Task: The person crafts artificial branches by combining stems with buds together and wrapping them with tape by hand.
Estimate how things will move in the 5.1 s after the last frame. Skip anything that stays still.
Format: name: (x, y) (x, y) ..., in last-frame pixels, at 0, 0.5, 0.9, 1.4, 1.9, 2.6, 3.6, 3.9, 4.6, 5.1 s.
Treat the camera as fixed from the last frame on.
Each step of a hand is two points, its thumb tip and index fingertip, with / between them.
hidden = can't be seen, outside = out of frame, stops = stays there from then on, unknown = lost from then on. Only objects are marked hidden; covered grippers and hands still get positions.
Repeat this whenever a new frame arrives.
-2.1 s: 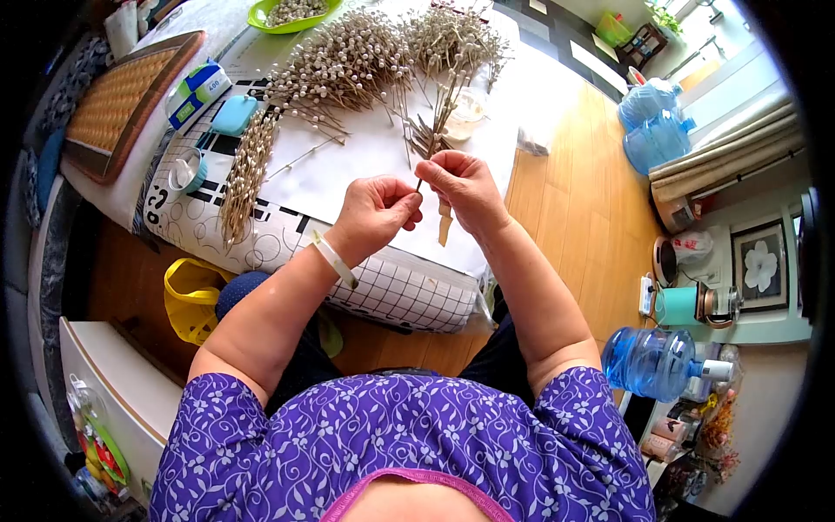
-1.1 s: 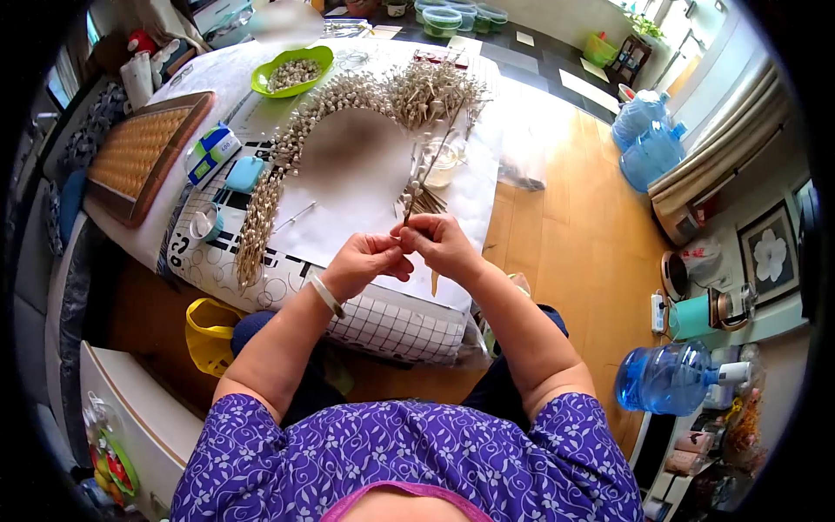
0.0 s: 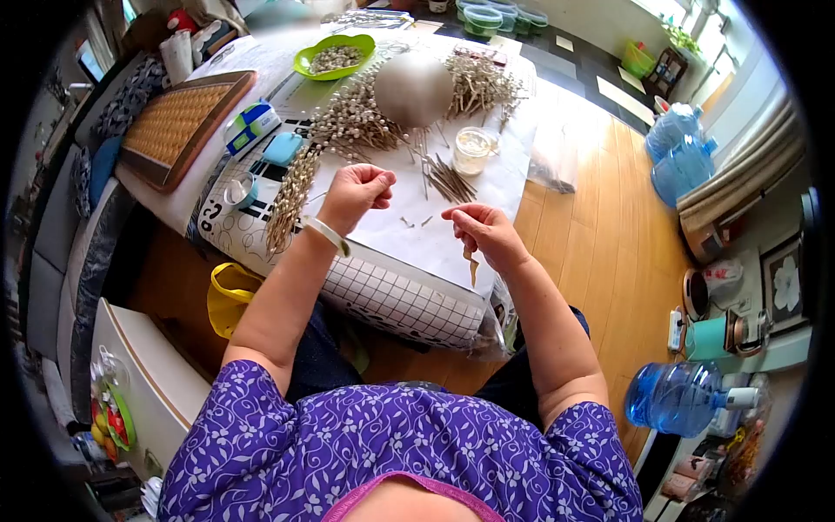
bunch of thin budded stems: hidden hidden (412, 152) (399, 195) (403, 186) (412, 166) (408, 173) (419, 180) stops
single stem with white buds: (333, 188) (333, 188) (333, 188) (340, 186) (371, 196) (404, 169) hidden hidden hidden hidden
strip of tan tape: (472, 266) (448, 244) (445, 221) (429, 271) (426, 261) (426, 257) (427, 259) (432, 262) stops
left hand: (391, 173)/(393, 179) (402, 218)/(403, 219) (391, 213)/(392, 213) (308, 198)/(310, 198) (367, 183)/(372, 184) (403, 191)/(407, 193) (405, 202)/(406, 201) (298, 236)/(286, 237) (283, 247)/(280, 243) (398, 206)/(402, 210)
right hand: (454, 215)/(444, 219) (424, 191)/(435, 197) (415, 175)/(419, 184) (405, 240)/(407, 245) (400, 220)/(402, 225) (407, 216)/(406, 214) (406, 215)/(407, 220) (414, 215)/(415, 220) (419, 215)/(421, 219) (415, 219)/(415, 224)

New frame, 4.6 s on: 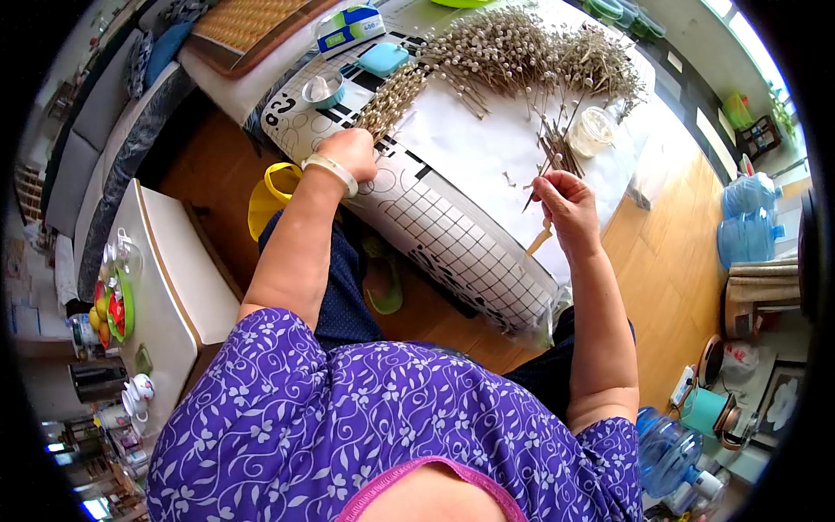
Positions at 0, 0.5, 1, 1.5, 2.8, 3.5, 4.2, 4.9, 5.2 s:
bunch of thin budded stems: (557, 147) (554, 140) (559, 140) (561, 143) (582, 132) (592, 132) (570, 118) (553, 96) (545, 87)
single stem with white buds: hidden (524, 141) (548, 137) hidden hidden hidden hidden hidden hidden
strip of tan tape: (539, 239) (541, 239) (542, 236) (541, 229) (551, 209) (559, 202) (576, 198) hidden hidden
left hand: (363, 162)/(359, 157) (521, 162)/(521, 168) (542, 159)/(541, 164) (542, 161)/(544, 164) (549, 179)/(553, 182) (550, 179)/(554, 182) (541, 159)/(541, 165) unknown
right hand: (538, 180)/(538, 185) (533, 183)/(531, 188) (539, 182)/(535, 186) (540, 175)/(540, 184) (558, 170)/(558, 175) (558, 172)/(558, 175) (608, 158)/(599, 155) (634, 135)/(636, 134) (626, 120)/(622, 119)

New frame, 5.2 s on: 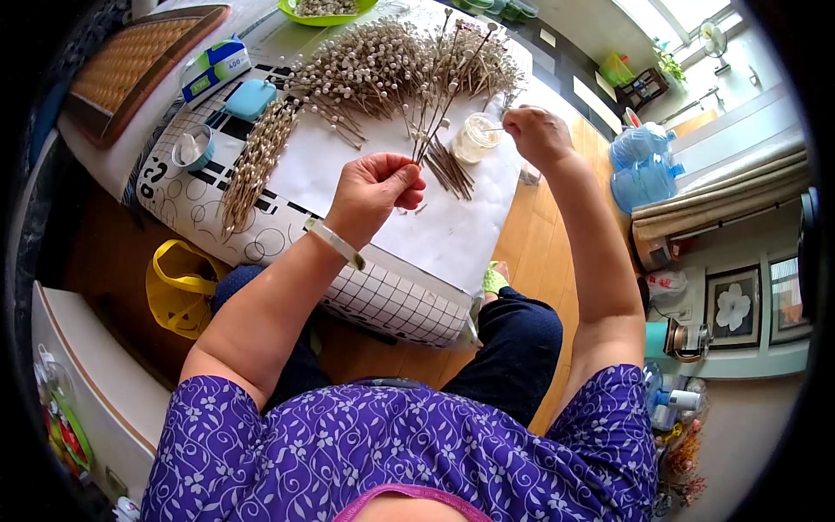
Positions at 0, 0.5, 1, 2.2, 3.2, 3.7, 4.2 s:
bunch of thin budded stems: (430, 112) (414, 98) (423, 110) (422, 119) (419, 116) (416, 116) (423, 126)
right hand: (514, 122)/(510, 122) (489, 131)/(490, 133) (472, 183)/(472, 178) (452, 178)/(451, 180) (494, 131)/(496, 130) (511, 129)/(511, 130) (468, 184)/(466, 180)

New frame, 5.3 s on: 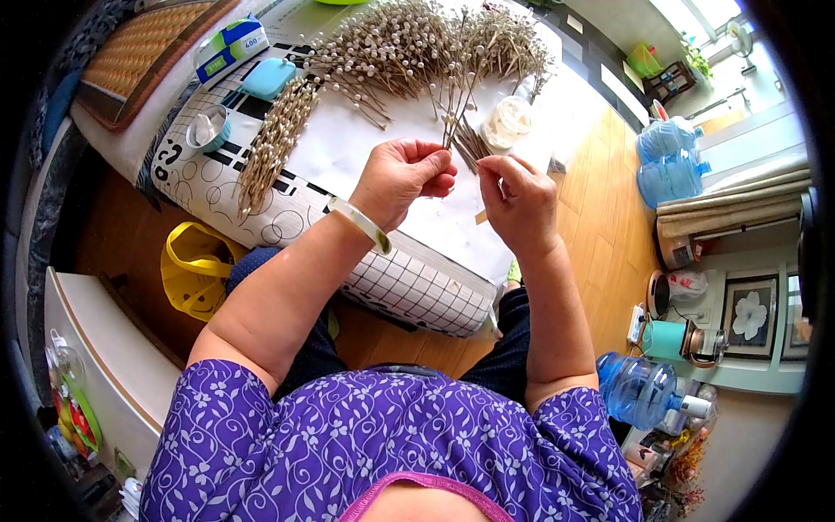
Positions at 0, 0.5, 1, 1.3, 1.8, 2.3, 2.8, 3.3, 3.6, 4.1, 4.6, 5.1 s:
bunch of thin budded stems: hidden (445, 100) (443, 98) (458, 110) (506, 128) (511, 131) (514, 133) (507, 134) (499, 135) (503, 134) (471, 129) (468, 133)
strip of tan tape: (481, 217) (471, 223) (461, 230) (455, 234) (474, 212) (473, 216) (464, 219) (467, 220) (462, 222) (460, 215) (452, 214) (436, 205)
right hand: (488, 169)/(488, 170) (464, 177)/(463, 168) (445, 185)/(451, 165) (448, 185)/(459, 162) (485, 163)/(477, 157) (486, 168)/(479, 168) (483, 172)/(480, 176) (473, 167)/(472, 176) (465, 168)/(465, 179) (473, 162)/(467, 171) (547, 153)/(483, 145) (501, 158)/(468, 141)

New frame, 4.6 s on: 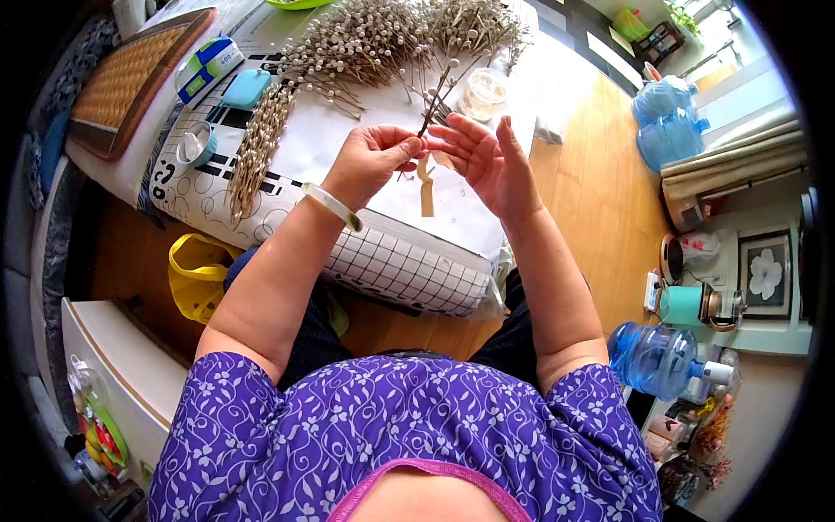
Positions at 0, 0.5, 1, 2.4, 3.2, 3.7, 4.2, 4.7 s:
bunch of thin budded stems: (433, 104) (430, 109) (427, 90) (452, 97) (463, 95) (451, 97) (464, 98) (459, 97)
strip of tan tape: (427, 191) (409, 183) (421, 183) (431, 169) stops
right hand: (513, 115)/(450, 118) (467, 127)/(435, 117) (422, 148)/(419, 151) (436, 131)/(428, 135) (439, 127)/(434, 129) (433, 132)/(430, 135) stops

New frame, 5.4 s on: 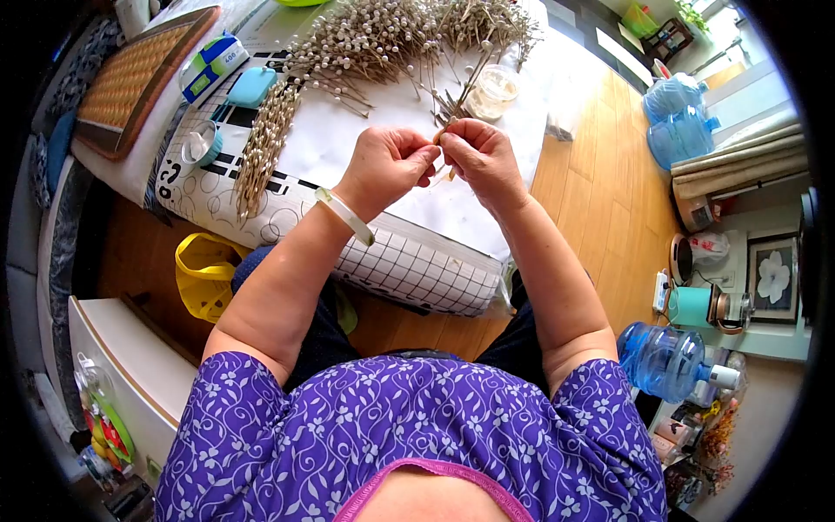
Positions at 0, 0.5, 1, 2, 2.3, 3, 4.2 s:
bunch of thin budded stems: (467, 91) (467, 95) (471, 97) (436, 109) (439, 105) (431, 104) (428, 99)
left hand: (438, 151)/(439, 156) (437, 150)/(435, 155) (437, 154)/(439, 164) (438, 149)/(445, 150) (434, 141)/(437, 139) (433, 143)/(436, 141) (427, 133)/(427, 141)
right hand: (444, 135)/(439, 140) (446, 139)/(440, 144) (438, 140)/(437, 149) (433, 159)/(434, 159) (432, 157)/(433, 157) (434, 160)/(433, 164) (421, 158)/(418, 165)

